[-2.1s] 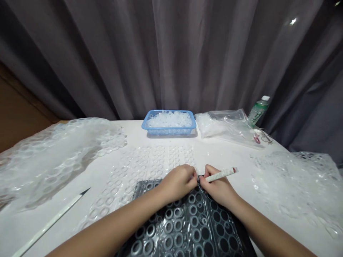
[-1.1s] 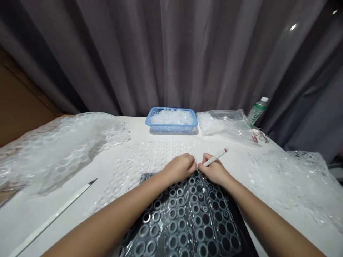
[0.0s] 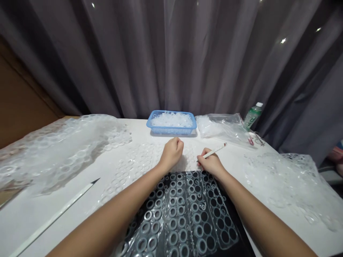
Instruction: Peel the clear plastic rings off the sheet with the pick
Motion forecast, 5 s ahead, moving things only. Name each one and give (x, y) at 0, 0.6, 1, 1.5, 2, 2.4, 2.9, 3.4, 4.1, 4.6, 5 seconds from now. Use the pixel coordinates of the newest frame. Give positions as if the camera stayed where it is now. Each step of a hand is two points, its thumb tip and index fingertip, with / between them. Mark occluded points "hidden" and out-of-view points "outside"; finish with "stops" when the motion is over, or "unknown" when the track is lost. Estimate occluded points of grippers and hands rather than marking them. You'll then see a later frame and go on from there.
white pen-shaped pick: (213, 151) (208, 154) (207, 144) (204, 147) (204, 147) (205, 145) (204, 145) (209, 142) (207, 141) stops
left hand: (180, 141)/(183, 148) (193, 160)/(192, 163) (184, 135)/(183, 144) (191, 156)/(190, 157) (190, 155)/(191, 156) (185, 135)/(183, 142) (190, 154)/(189, 155) (178, 131)/(180, 137) (188, 142)/(188, 142) (188, 150)/(189, 151) unknown
right hand: (198, 158)/(201, 159) (196, 157)/(200, 159) (196, 151)/(197, 151) (195, 152)/(197, 153) (195, 153)/(198, 153) (193, 148)/(195, 149) (193, 149)/(196, 151) (195, 143)/(197, 146) stops

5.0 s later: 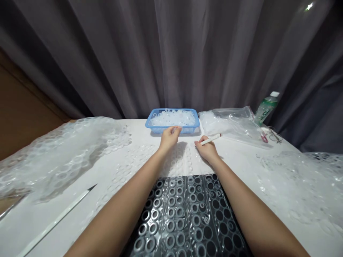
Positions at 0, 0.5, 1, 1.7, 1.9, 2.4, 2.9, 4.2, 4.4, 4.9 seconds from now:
white pen-shaped pick: (210, 140) (211, 141) (210, 142) (208, 142) (207, 143) (205, 144) (205, 142) (204, 146) (209, 143) (202, 146)
bunch of clear plastic rings: hidden hidden hidden (183, 131) (170, 114) (168, 114) hidden hidden hidden hidden
right hand: (197, 142)/(200, 145) (197, 140)/(199, 146) (197, 141)/(199, 146) (196, 142)/(198, 147) (196, 142)/(197, 147) (194, 141)/(195, 147) (194, 139)/(196, 145) (192, 144)/(197, 150) (195, 143)/(198, 150) (193, 148)/(196, 152)

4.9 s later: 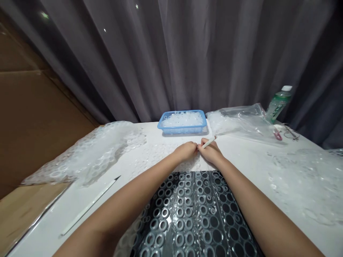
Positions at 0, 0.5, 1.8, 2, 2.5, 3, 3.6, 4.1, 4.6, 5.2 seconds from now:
white pen-shaped pick: (208, 143) (209, 145) (216, 147) (215, 147) (213, 150) (217, 149) (220, 148) (216, 149) (223, 155) (221, 163)
left hand: (196, 149)/(196, 152) (190, 134)/(187, 142) (196, 153)/(194, 156) (197, 155)/(197, 156) (194, 148)/(194, 152) (199, 158)/(198, 160) (193, 145)/(192, 153) (200, 164)/(200, 167) (191, 147)/(191, 157) (199, 171)/(199, 175)
right hand: (199, 145)/(203, 148) (199, 145)/(203, 149) (200, 146)/(203, 155) (200, 147)/(203, 155) (200, 149)/(203, 156) (201, 150)/(204, 159) (203, 151)/(206, 159) (201, 154)/(205, 163) (204, 156)/(206, 165) (202, 162)/(206, 172)

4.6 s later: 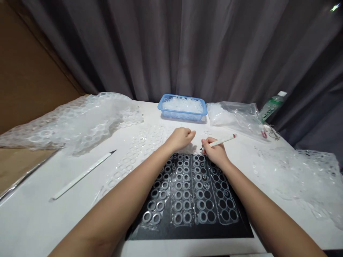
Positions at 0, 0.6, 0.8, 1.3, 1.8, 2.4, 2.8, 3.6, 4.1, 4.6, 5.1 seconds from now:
white pen-shaped pick: (220, 141) (218, 148) (216, 148) (221, 152) (219, 152) (218, 151) (221, 151) (219, 156) (225, 162) (226, 164) (225, 168)
bunch of clear plastic rings: hidden hidden hidden hidden (190, 139) hidden hidden (190, 171) hidden hidden hidden
left hand: (192, 131)/(190, 140) (197, 153)/(195, 156) (197, 149)/(195, 153) (200, 150)/(196, 154) (196, 144)/(196, 148) (200, 165)/(199, 164) (197, 151)/(194, 159) (198, 171)/(197, 173) (197, 169)/(196, 172) (191, 156)/(190, 163) (201, 177)/(197, 177)
right hand: (202, 140)/(203, 149) (201, 145)/(202, 155) (200, 146)/(202, 155) (202, 149)/(204, 159) (202, 150)/(204, 160) (201, 153)/(204, 163) (201, 154)/(205, 164) (201, 160)/(206, 169) (202, 163)/(206, 171) (203, 164)/(208, 173) (202, 169)/(208, 178)

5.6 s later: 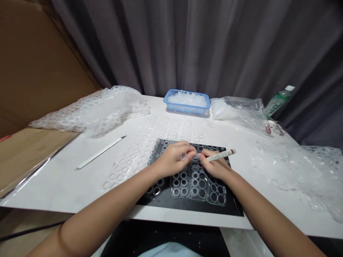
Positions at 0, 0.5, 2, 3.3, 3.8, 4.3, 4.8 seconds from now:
white pen-shaped pick: (219, 156) (220, 156) (219, 158) (214, 155) (216, 157) (213, 160) (214, 161)
bunch of clear plastic rings: (183, 157) hidden hidden hidden (184, 188) (182, 196) (179, 205)
left hand: (194, 152)/(194, 155) (190, 163)/(193, 164) (181, 163)/(182, 165) (189, 179)/(195, 174) (190, 178)/(189, 182) (193, 186)/(192, 184) (187, 195)/(189, 200)
right hand: (199, 155)/(205, 164) (197, 158)/(204, 168) (199, 161)/(208, 167) (197, 165)/(206, 170) (197, 169)/(206, 174) (196, 173)/(205, 179) (196, 177)/(206, 181)

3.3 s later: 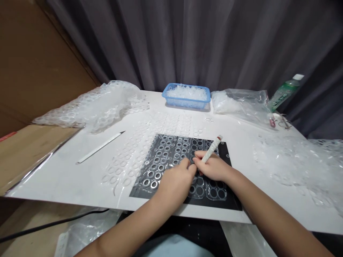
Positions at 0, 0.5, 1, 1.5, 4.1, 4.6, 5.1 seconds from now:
white pen-shaped pick: (211, 150) (213, 151) (210, 155) (211, 155) hidden hidden (228, 220)
bunch of clear plastic rings: hidden (180, 183) (177, 190) (173, 199) hidden hidden hidden
left hand: (186, 174)/(192, 169) (185, 173)/(184, 176) (189, 180)/(190, 179) (181, 189)/(184, 195) (195, 86)/(193, 81) (187, 82)/(184, 87) (171, 192)/(168, 190)
right hand: (194, 160)/(203, 165) (194, 163)/(203, 169) (193, 168)/(201, 173) (193, 171)/(202, 175) unknown

